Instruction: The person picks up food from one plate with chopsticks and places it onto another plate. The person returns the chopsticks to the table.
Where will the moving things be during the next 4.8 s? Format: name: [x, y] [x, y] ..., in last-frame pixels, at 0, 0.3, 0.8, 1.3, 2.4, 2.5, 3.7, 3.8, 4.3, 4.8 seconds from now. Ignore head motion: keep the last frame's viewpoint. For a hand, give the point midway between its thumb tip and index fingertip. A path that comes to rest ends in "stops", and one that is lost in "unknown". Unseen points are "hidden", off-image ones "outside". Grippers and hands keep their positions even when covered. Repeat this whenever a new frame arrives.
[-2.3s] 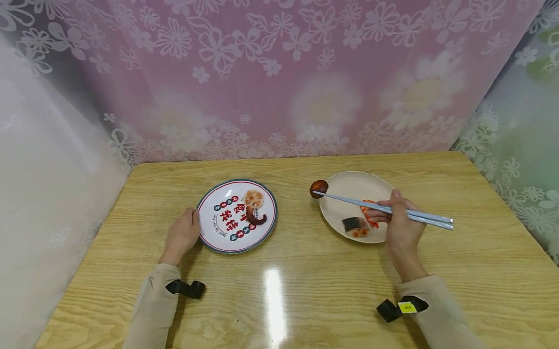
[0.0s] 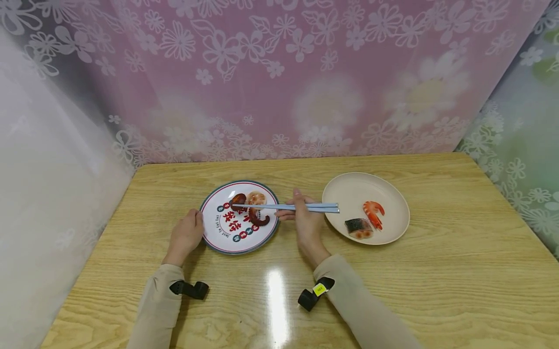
light blue chopsticks: [286, 207] [282, 206] [280, 207] [282, 209] [296, 205] [302, 205] [392, 226] [403, 231] [440, 252] [442, 259]
right hand: [296, 195] [292, 195] [289, 196] [285, 203] [303, 193] [311, 194] [399, 217] [412, 220] [451, 242] [450, 244]

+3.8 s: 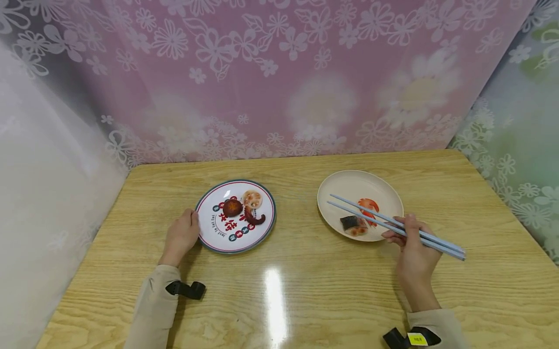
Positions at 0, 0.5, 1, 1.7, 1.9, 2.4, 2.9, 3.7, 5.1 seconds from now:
light blue chopsticks: [397, 227] [433, 247] [435, 254] [429, 249] [431, 249] [430, 243] [430, 242] [421, 238] [368, 220]
orange shrimp: [368, 209] [368, 209] [368, 209] [367, 206] [367, 205] [365, 200] [363, 200] [355, 197] [302, 191]
right hand: [406, 216] [444, 237] [442, 239] [440, 236] [442, 234] [440, 231] [440, 231] [432, 224] [376, 209]

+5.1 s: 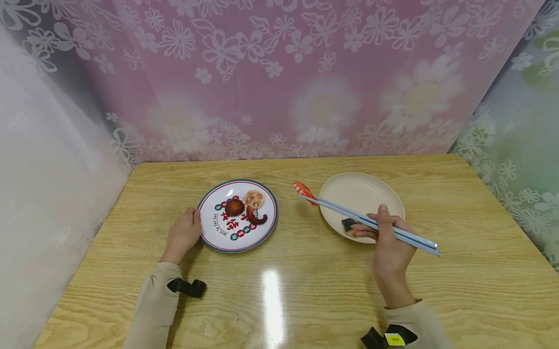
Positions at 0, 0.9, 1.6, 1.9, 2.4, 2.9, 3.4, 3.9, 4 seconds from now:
light blue chopsticks: [369, 222] [329, 220] [316, 222] [308, 224] [293, 225] [285, 228] [276, 232] [270, 237] [269, 238]
orange shrimp: [305, 192] [268, 197] [257, 202] [248, 206] [235, 210] [230, 216] [224, 221] [220, 224] [219, 225]
right hand: [378, 211] [339, 209] [326, 210] [319, 214] [303, 215] [294, 218] [286, 222] [278, 229] [277, 229]

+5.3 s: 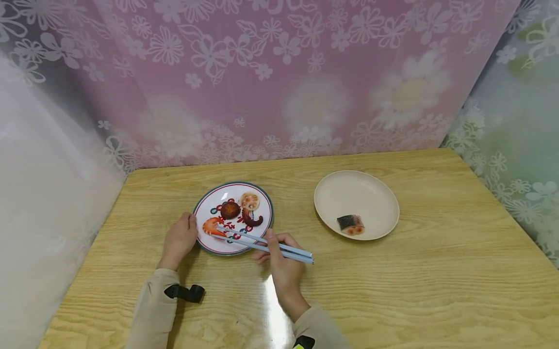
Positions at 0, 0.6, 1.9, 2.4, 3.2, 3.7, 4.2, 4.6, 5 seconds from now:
light blue chopsticks: [265, 245] [300, 237] [431, 235] [443, 245] [423, 245] stops
right hand: [273, 236] [311, 227] [439, 224] [450, 231] [424, 236] [423, 235] [429, 234] [427, 235] [432, 236]

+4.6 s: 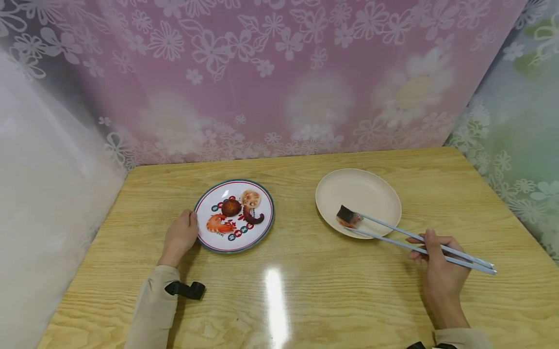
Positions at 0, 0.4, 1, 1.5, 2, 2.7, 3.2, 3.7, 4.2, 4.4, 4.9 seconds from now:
light blue chopsticks: [424, 244] [424, 245] [410, 244] [412, 241] [416, 242] [415, 242] [415, 241] [415, 241] [412, 239] [410, 238] [403, 233]
seaweed-wrapped sushi piece: [348, 217] [347, 220] [339, 222] [345, 214] [348, 214] [347, 213] [348, 213] [348, 212] [345, 211] [344, 208] [337, 204]
right hand: [430, 234] [435, 236] [422, 237] [424, 232] [428, 230] [428, 231] [429, 230] [428, 229] [427, 229] [425, 228] [419, 223]

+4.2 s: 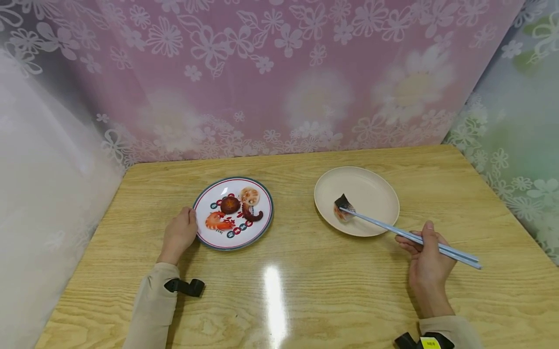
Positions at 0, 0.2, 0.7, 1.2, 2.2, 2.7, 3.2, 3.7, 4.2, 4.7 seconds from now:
light blue chopsticks: [410, 236] [408, 235] [402, 230] [389, 223] [378, 219] [368, 216] [354, 216] [335, 221] [321, 224] [308, 230]
seaweed-wrapped sushi piece: [344, 208] [343, 206] [336, 201] [325, 197] [315, 198] [305, 197] [292, 200] [274, 211] [262, 216] [252, 226]
right hand: [425, 225] [423, 225] [417, 220] [406, 214] [394, 210] [385, 207] [371, 207] [351, 211] [338, 213] [326, 218]

